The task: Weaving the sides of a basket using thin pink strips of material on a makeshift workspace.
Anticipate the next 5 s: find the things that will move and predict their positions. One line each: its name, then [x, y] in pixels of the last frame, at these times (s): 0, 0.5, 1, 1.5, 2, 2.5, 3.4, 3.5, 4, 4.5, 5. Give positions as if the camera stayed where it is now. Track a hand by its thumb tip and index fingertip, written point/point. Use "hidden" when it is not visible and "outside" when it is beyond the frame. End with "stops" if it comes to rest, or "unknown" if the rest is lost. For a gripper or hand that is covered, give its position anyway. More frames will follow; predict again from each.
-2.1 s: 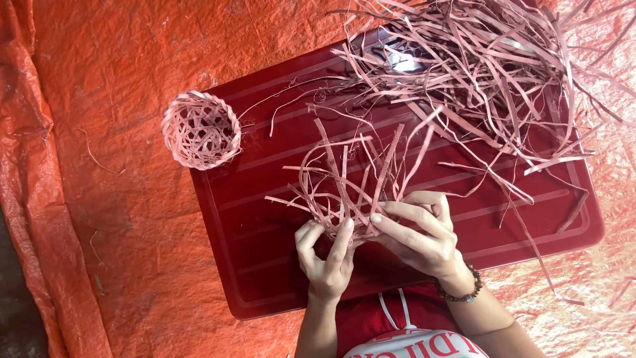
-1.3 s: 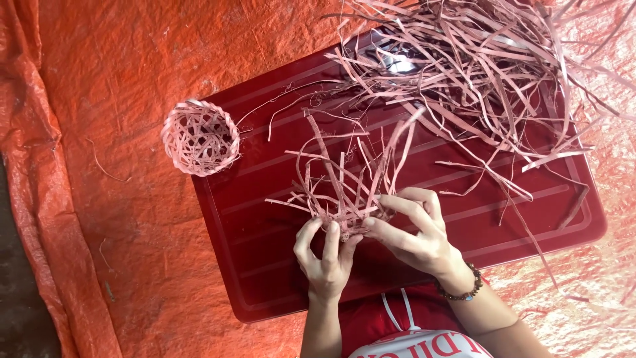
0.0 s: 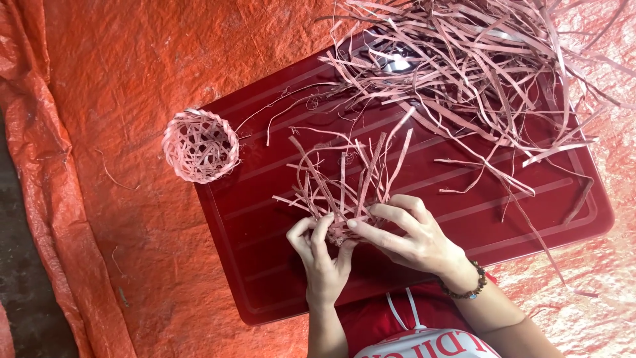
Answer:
left hand: [352, 243]/[330, 217] [351, 240]/[333, 220] [360, 244]/[340, 225] [349, 234]/[336, 219] [341, 225]/[337, 223] [351, 238]/[337, 223] [361, 236]/[338, 225] [359, 238]/[338, 226] [354, 244]/[327, 230] [342, 245]/[312, 222] [359, 253]/[339, 237]
right hand: [368, 232]/[355, 224] [367, 232]/[356, 222] [367, 234]/[368, 210] [362, 232]/[364, 211] [369, 230]/[366, 213] [371, 232]/[365, 216] [365, 230]/[354, 221] [367, 232]/[354, 222] [362, 234]/[375, 219] [364, 235]/[371, 214] [366, 244]/[361, 231]

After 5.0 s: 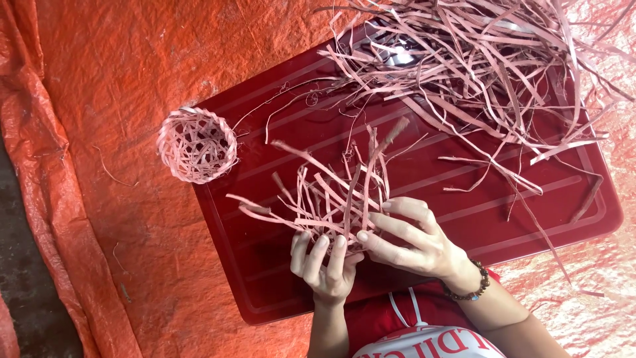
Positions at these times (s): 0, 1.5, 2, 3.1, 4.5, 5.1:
partly woven pink basket with loose strip ends: [338, 211] [338, 210] [341, 225] [337, 219] [338, 217] [343, 221]
left hand: [362, 258]/[341, 241] [368, 256]/[347, 237] [359, 267]/[330, 251] [356, 249]/[338, 242] [362, 251]/[340, 245] [360, 256]/[332, 245]
right hand: [369, 249]/[364, 236] [364, 247]/[362, 232] [369, 263]/[376, 237] [371, 239]/[357, 240] [374, 239]/[362, 242] [372, 253]/[389, 233]

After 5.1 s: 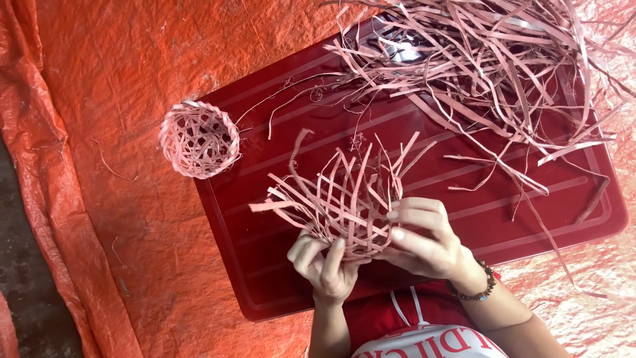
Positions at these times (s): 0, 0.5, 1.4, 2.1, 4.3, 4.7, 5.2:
partly woven pink basket with loose strip ends: [348, 219] [347, 216] [351, 211] [347, 206] [347, 208] [357, 207] [357, 205]
left hand: [365, 255]/[336, 243] [360, 260]/[342, 248] [350, 258]/[326, 244] [356, 251]/[335, 238] [357, 273]/[339, 252] [369, 240]/[354, 223] [368, 242]/[356, 224]
right hand: [377, 252]/[396, 232] [380, 248]/[385, 229] [380, 238]/[394, 214] [379, 235]/[388, 225] [378, 236]/[379, 219] stops

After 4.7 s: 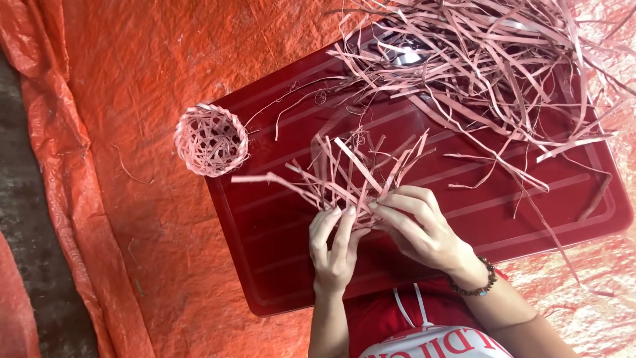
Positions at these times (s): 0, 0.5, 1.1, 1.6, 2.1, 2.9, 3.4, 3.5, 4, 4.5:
left hand: [364, 227]/[350, 211] [363, 229]/[351, 212] [357, 213]/[360, 210] [346, 215]/[346, 212] [346, 216]/[348, 215] [337, 229]/[334, 227] [364, 238]/[331, 226] [368, 241]/[345, 229] [362, 240]/[346, 226] [360, 238]/[343, 220]
right hand: [378, 219]/[375, 205] [377, 221]/[373, 207] [379, 221]/[369, 212] [368, 225]/[383, 200] [374, 217]/[375, 203] [378, 228]/[390, 198] [377, 223]/[384, 209] [375, 223]/[381, 212] [371, 227]/[376, 217] [370, 227]/[374, 214]

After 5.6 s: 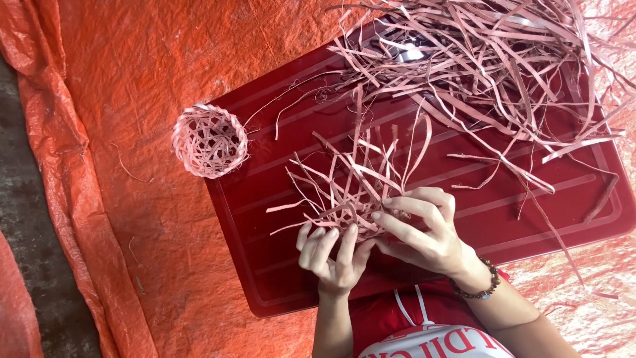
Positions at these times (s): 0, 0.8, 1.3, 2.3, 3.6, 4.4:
left hand: [373, 244]/[352, 229] [370, 242]/[358, 236] [369, 235]/[360, 234] [371, 234]/[359, 230] [365, 247]/[353, 240] [365, 251]/[334, 233]
right hand: [374, 237]/[377, 216] [372, 234]/[372, 224] [371, 236]/[371, 226] [372, 237]/[373, 228] [372, 237]/[385, 218] [381, 237]/[394, 213]

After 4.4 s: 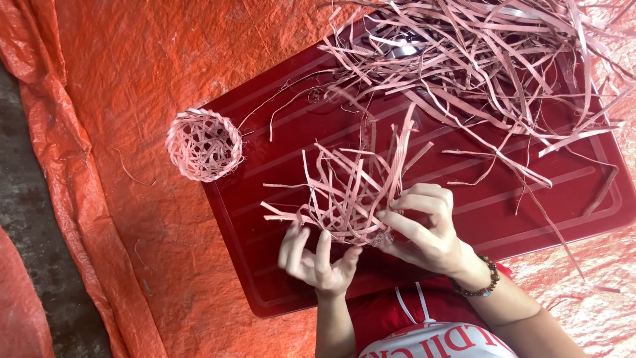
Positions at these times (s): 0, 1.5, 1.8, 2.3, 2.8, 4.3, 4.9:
partly woven pink basket with loose strip ends: [350, 207] [341, 217] [342, 210] [343, 207] [341, 206] [340, 220] [337, 217]
left hand: [357, 253]/[326, 235] [347, 261]/[326, 251] [356, 254]/[324, 243] [361, 262]/[339, 245] [362, 245]/[344, 230] [366, 262]/[345, 245] [364, 259]/[349, 245]
right hand: [373, 238]/[384, 214] [372, 240]/[378, 218] [372, 236]/[378, 222] [367, 236]/[370, 224] [369, 230]/[365, 225] [367, 246]/[372, 226] [366, 240]/[370, 223]

